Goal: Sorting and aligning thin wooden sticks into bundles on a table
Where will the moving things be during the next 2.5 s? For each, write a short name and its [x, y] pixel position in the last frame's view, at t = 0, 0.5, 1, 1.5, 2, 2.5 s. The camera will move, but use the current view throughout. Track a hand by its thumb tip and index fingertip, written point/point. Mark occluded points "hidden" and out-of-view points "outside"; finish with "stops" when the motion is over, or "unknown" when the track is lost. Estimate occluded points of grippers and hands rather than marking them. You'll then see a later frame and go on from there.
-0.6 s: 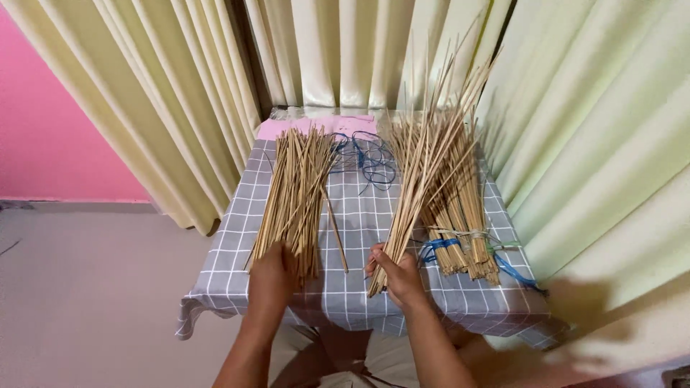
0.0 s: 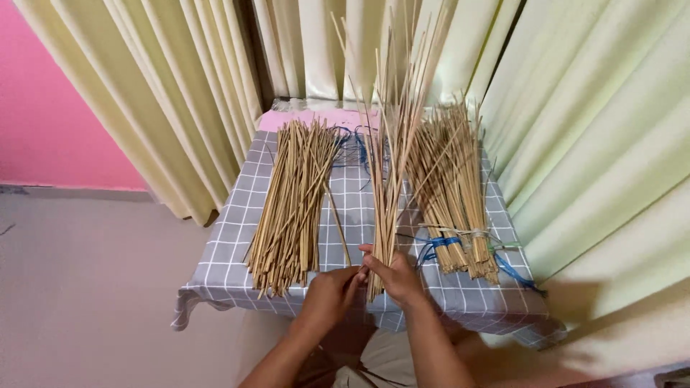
untied bunch of thin wooden sticks: [392, 172] [415, 191] [408, 183] [411, 190] [402, 175] [404, 181]
left hand: [358, 277]/[363, 273] [287, 249]/[288, 249] [357, 285]/[364, 278] [317, 257]/[315, 258] [349, 279]/[354, 278] [308, 263]/[303, 260]

